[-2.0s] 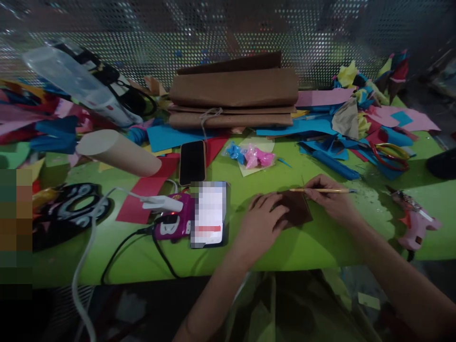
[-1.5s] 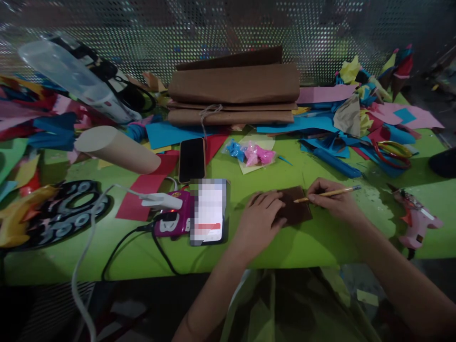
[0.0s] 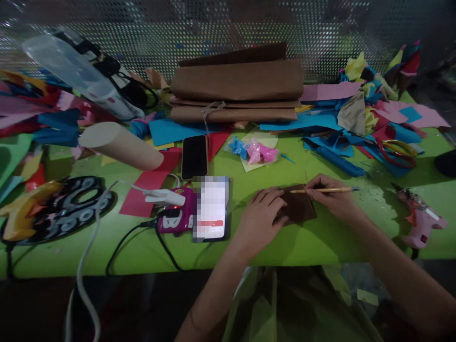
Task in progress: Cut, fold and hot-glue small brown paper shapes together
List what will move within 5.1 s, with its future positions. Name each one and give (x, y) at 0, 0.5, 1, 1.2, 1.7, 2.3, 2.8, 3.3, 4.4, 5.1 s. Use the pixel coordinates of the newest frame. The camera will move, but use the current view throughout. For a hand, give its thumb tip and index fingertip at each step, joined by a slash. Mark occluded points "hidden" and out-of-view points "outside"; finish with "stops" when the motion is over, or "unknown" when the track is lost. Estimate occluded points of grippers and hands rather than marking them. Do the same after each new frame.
yellow pencil: (325, 190) (329, 201) (332, 192) (325, 192) (319, 190) (324, 197) (325, 203) (320, 192) (321, 199) (324, 196)
left hand: (285, 216)/(287, 207) (282, 217)/(287, 208) (283, 217)/(287, 207) (283, 223)/(288, 207) stops
right hand: (305, 190)/(307, 192) (309, 207)/(313, 210) (315, 192)/(309, 192) (307, 192)/(303, 191) (301, 189)/(304, 190) (305, 199)/(308, 202) (307, 210)/(312, 213) (302, 192)/(303, 192) (303, 202)/(306, 206) (306, 196)/(306, 197)

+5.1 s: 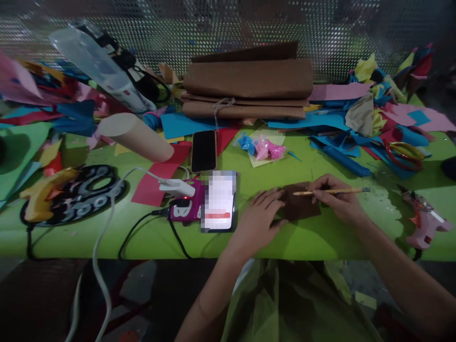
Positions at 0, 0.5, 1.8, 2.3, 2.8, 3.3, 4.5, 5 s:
yellow pencil: (331, 192) (319, 190) (326, 196) (317, 188) (318, 191) (321, 201) (316, 196) (319, 196)
right hand: (313, 191)/(313, 193) (303, 189)/(303, 189) (308, 198)/(309, 201) (299, 187)/(301, 188) (299, 191)/(302, 195) (301, 205)/(305, 208) (302, 194)/(303, 196) (307, 193)/(308, 194)

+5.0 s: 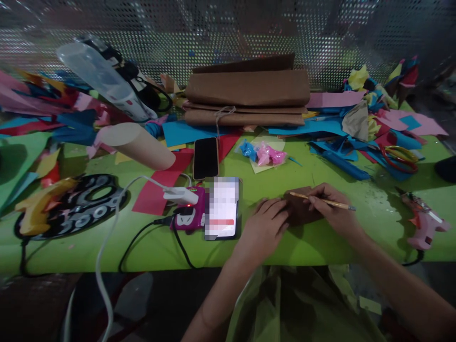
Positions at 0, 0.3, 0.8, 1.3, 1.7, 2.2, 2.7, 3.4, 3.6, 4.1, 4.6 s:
yellow pencil: (322, 200) (336, 200) (346, 200) (346, 201) (321, 206) (331, 204) (348, 202) (348, 203) (328, 208) (323, 210) (348, 204)
right hand: (310, 197)/(310, 199) (322, 195)/(323, 197) (331, 193)/(331, 196) (329, 194)/(330, 197) (307, 204)/(308, 205) (316, 199)/(317, 202) (331, 196)/(333, 198) (330, 196)/(331, 200) (315, 205)/(316, 208) (309, 208)/(310, 210) (331, 197)/(332, 202)

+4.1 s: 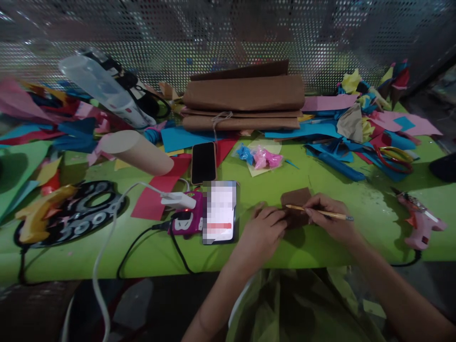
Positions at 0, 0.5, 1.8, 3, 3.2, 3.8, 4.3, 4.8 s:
yellow pencil: (319, 212) (344, 205) (323, 215) (346, 207) (346, 206) (326, 218) (327, 217) (347, 209)
left hand: (285, 230)/(293, 222) (285, 229)/(293, 221) (291, 242)/(296, 224) (290, 240)/(295, 222) (291, 241)/(295, 224) (290, 244)/(295, 229) stops
right hand: (306, 210)/(306, 212) (327, 199)/(328, 203) (308, 212)/(309, 214) (331, 200)/(332, 205) (332, 200)/(332, 205) (311, 215)/(312, 218) (311, 214)/(312, 217) (331, 203)/(333, 209)

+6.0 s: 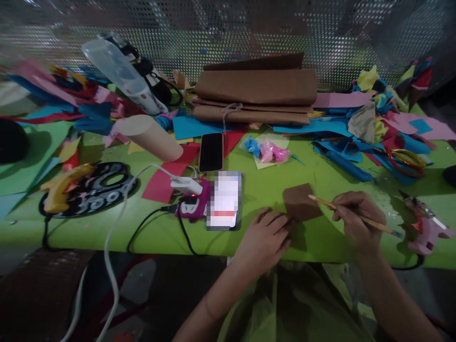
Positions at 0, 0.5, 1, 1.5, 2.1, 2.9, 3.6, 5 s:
yellow pencil: (355, 216) (324, 220) (345, 211) (367, 216) (328, 225) (358, 225) (334, 231) (377, 228)
right hand: (335, 205)/(335, 208) (310, 216)/(309, 219) (328, 205)/(330, 211) (344, 206)/(344, 210) (311, 221)/(311, 224) (340, 215)/(342, 219) (318, 224)/(319, 229) (361, 214)/(360, 216)

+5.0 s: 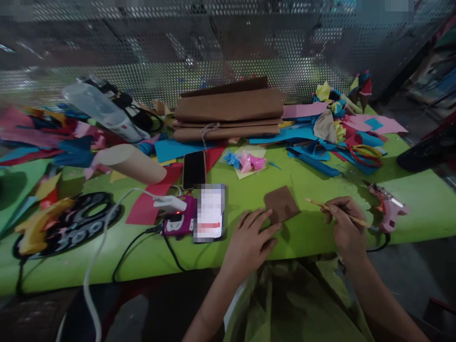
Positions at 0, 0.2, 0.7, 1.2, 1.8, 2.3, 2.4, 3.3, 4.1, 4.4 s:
yellow pencil: (342, 215) (334, 203) (294, 157) hidden hidden hidden hidden hidden hidden hidden
small brown paper square: (281, 204) (278, 201) (273, 188) (276, 156) (289, 163) (284, 168) (287, 171) (282, 159) (291, 155) (292, 157)
left hand: (275, 238)/(281, 226) (271, 231)/(277, 221) (261, 184)/(255, 170) (267, 154)/(260, 138) (286, 163)/(282, 158) (279, 159)/(279, 155) (283, 162)/(284, 159) (278, 160)/(273, 152) (292, 167)/(291, 151) (290, 166)/(290, 152)
right hand: (329, 205)/(329, 207) (323, 197)/(316, 198) (300, 166)/(288, 156) (298, 155)/(288, 152) (299, 157)/(301, 154) (301, 159)/(292, 157) (300, 163)/(291, 150) (288, 172)/(286, 168) (293, 162)/(298, 161) (295, 161)/(301, 161)

